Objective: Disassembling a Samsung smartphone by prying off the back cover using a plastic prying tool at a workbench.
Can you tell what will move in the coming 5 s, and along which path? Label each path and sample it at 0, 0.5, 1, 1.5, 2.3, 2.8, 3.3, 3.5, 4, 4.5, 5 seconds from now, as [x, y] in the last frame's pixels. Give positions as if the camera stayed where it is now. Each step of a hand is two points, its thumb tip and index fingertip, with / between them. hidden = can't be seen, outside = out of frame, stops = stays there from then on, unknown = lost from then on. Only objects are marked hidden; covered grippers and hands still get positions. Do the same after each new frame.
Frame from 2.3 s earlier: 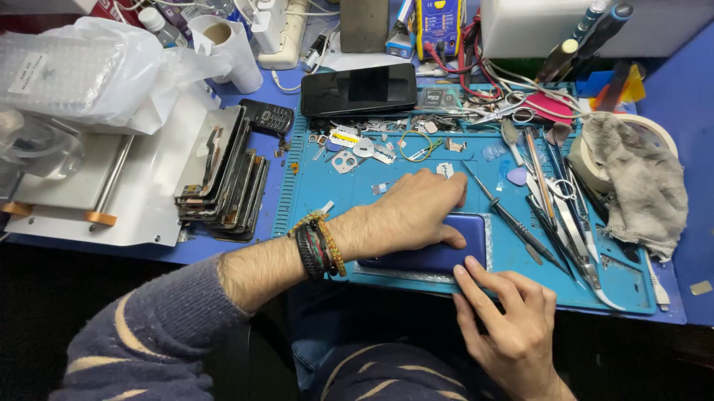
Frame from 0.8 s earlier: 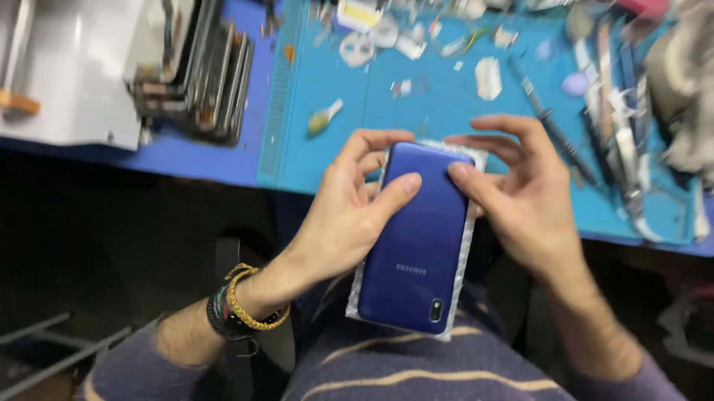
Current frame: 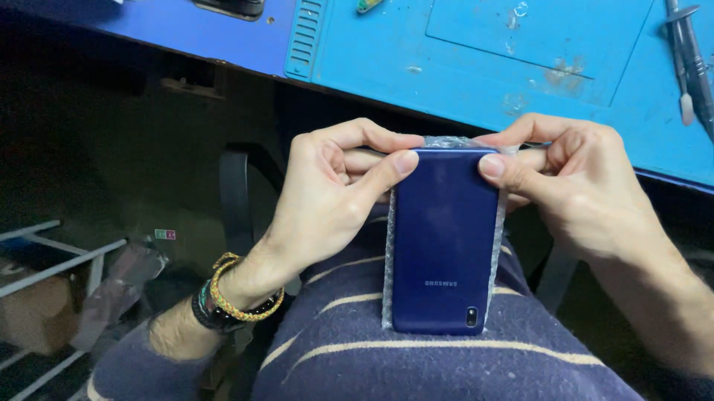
blue Samsung smartphone with bubble wrap: [444, 239] [437, 248] [442, 243] [443, 243] [442, 242] [438, 238] [439, 236] [438, 235] [437, 233] [449, 193] [523, 35]
left hand: [409, 159]/[419, 143] [404, 161]/[412, 176] [403, 169]/[413, 178] [401, 190]/[417, 197] [398, 212]/[407, 222] [397, 236]/[404, 246] [402, 253]/[411, 257] [403, 265]/[406, 275] [406, 287]/[411, 279] [403, 243]/[423, 197] [453, 104]/[497, 59]
right hand: [486, 163]/[477, 153] [481, 168]/[477, 165] [491, 180]/[470, 157] [491, 187]/[488, 193] [496, 196]/[478, 195] [487, 230]/[473, 213] [491, 236]/[473, 201] [485, 248]/[465, 198] [484, 249]/[472, 197] [496, 213]/[474, 166] [574, 45]/[541, 40]

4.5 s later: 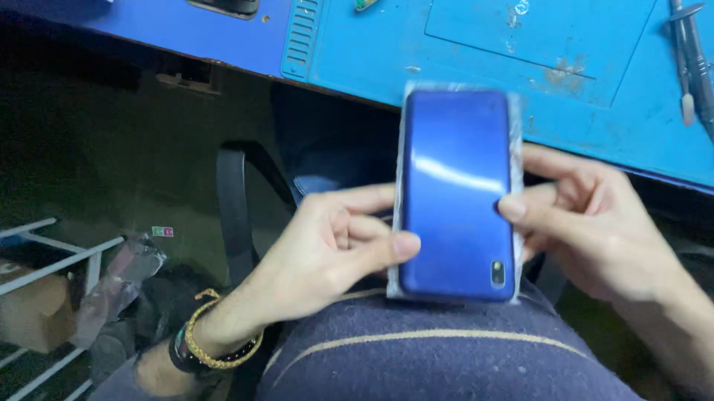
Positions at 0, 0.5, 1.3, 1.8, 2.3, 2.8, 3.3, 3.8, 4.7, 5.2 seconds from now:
blue Samsung smartphone with bubble wrap: [459, 194] [543, 32] outside [582, 1] [583, 79] [573, 101] [574, 97] [583, 100] [518, 78] [513, 78]
left hand: [412, 245]/[432, 198] [469, 104]/[520, 58] [533, 88]/[588, 39] [551, 87]/[611, 45] [432, 52]/[511, 57] [425, 71]/[497, 80] [414, 67]/[501, 70] [440, 79]/[518, 90] [490, 94]/[509, 47] [477, 80]/[499, 46]
right hand: [505, 215]/[482, 165] [594, 43]/[558, 37] [600, 14]/outside [599, 24]/[584, 6] [628, 111]/[707, 36] [623, 159]/[630, 128] [631, 138]/[594, 135] [612, 171]/[597, 137] [551, 85]/[543, 56] [547, 101]/[534, 72]

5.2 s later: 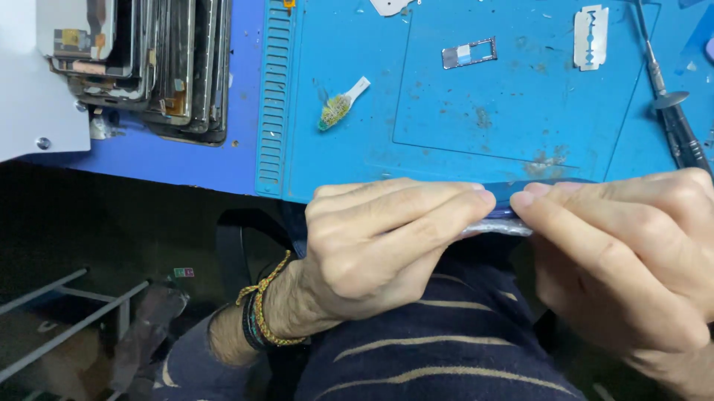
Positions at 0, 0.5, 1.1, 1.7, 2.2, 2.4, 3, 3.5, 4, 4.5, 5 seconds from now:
blue Samsung smartphone with bubble wrap: [502, 204] [495, 201] [509, 212] [545, 180] [456, 151] [464, 211] [451, 270] [479, 236] [479, 211] [468, 204] [449, 188]
dark gray precision screwdriver: [677, 128] [677, 128] [677, 128] [677, 128] [677, 128] [677, 128] [677, 128] [677, 128] [677, 128] [677, 128] outside
left hand: [460, 213]/[478, 194] [472, 230]/[448, 196] [443, 244]/[458, 220] [485, 331]/[383, 187] [462, 199]/[486, 184] [441, 239]/[474, 171] [425, 298]/[467, 211] [468, 286]/[496, 179] [481, 257]/[492, 164] [477, 209]/[487, 156] [439, 168]/[470, 131]
right hand: [547, 208]/[526, 194] [526, 256]/[496, 227] [535, 242]/[573, 202] [597, 253]/[658, 238] [483, 286]/[462, 274] outside/[654, 349] [611, 237]/outside [647, 223]/outside [541, 259]/[591, 154] outside outside

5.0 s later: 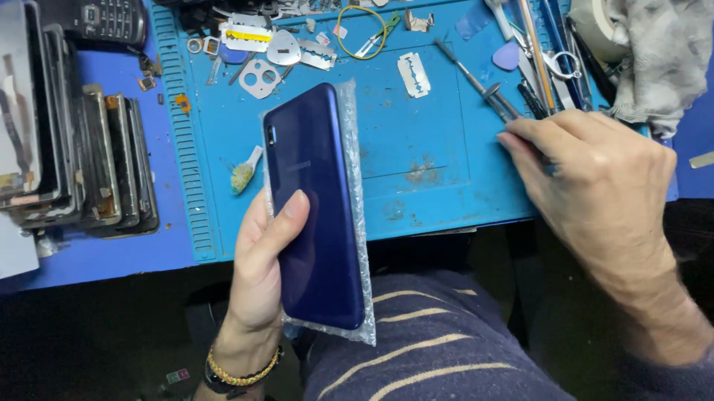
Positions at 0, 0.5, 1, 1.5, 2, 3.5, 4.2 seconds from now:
blue Samsung smartphone with bubble wrap: [316, 208] [316, 213] [334, 215] [316, 201] [298, 206] [283, 188] [281, 177]
purple plastic prying pick: [507, 56] [507, 56] [507, 56] [507, 56] [507, 56] [494, 99] [388, 226]
flat metal spudger: [482, 92] [498, 107] [539, 145] [526, 153] [503, 150] stops
dark gray precision screwdriver: [505, 109] [535, 107] stops
left hand: [294, 197]/[322, 162] [304, 202]/[325, 155] [304, 209]/[342, 166] [287, 204]/[320, 176] [278, 205]/[295, 153] [252, 178]/[284, 148] [249, 174]/[243, 143]
right hand: [504, 144]/[516, 130] [519, 137]/[535, 133] [547, 142]/[535, 122] [503, 163]/[504, 119] [522, 140]/[538, 112] [509, 135]/[495, 115] [400, 213]/[410, 205]

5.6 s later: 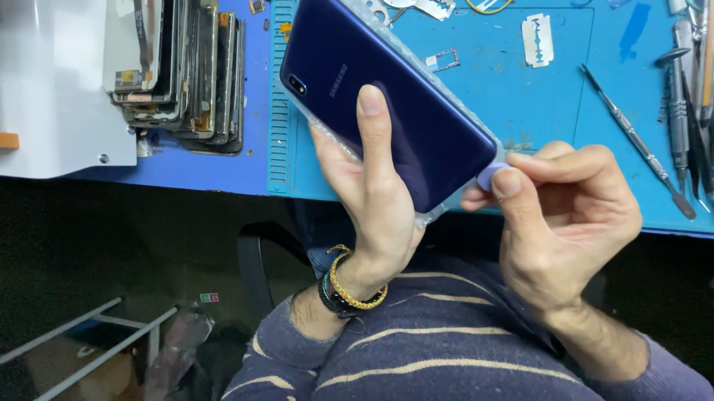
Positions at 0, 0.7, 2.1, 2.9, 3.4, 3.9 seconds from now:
blue Samsung smartphone with bubble wrap: [388, 106] [397, 109] [405, 113] [398, 107] [398, 106] [388, 116]
purple plastic prying pick: [493, 176] [481, 175] [464, 205] [449, 211] [443, 220] [573, 182]
left hand: [371, 104]/[344, 63] [365, 102]/[359, 66] [365, 103]/[372, 70] [360, 101]/[360, 71] [361, 101]/[347, 66] [369, 117]/[370, 69]
right hand: [503, 168]/[522, 168] [494, 167]/[507, 184] [471, 201]/[486, 214] [456, 208]/[473, 214] [455, 216]/[475, 224] [582, 176]/[657, 142]

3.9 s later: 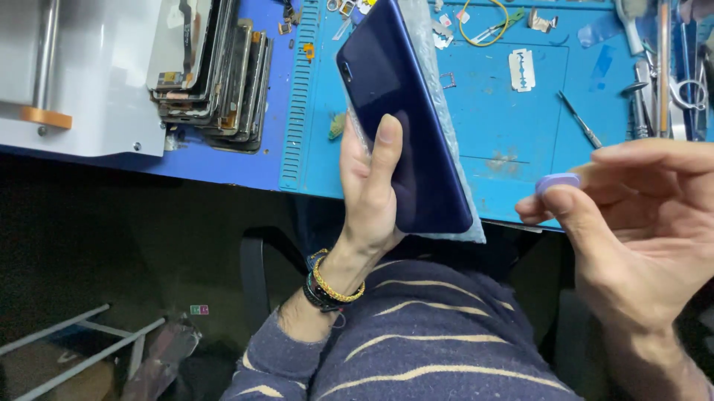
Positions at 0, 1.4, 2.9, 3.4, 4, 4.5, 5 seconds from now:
blue Samsung smartphone with bubble wrap: [406, 123] [497, 165] [449, 208] [451, 158] [456, 151] [457, 161] [456, 158]
purple plastic prying pick: [557, 185] [589, 178] [460, 186] [461, 138] [469, 134] [472, 143] [486, 138]
left hand: [392, 121]/[393, 85] [415, 243]/[382, 163] [444, 195]/[403, 139] [442, 143]/[409, 98] [448, 123]/[422, 95] [465, 148]/[428, 95] [467, 141]/[428, 87]
right hand: [563, 180]/[620, 151] [605, 163]/[639, 148] [474, 189]/[481, 166] [466, 144]/[476, 120] [473, 137]/[484, 116] [482, 142]/[490, 131] [493, 140]/[506, 130]

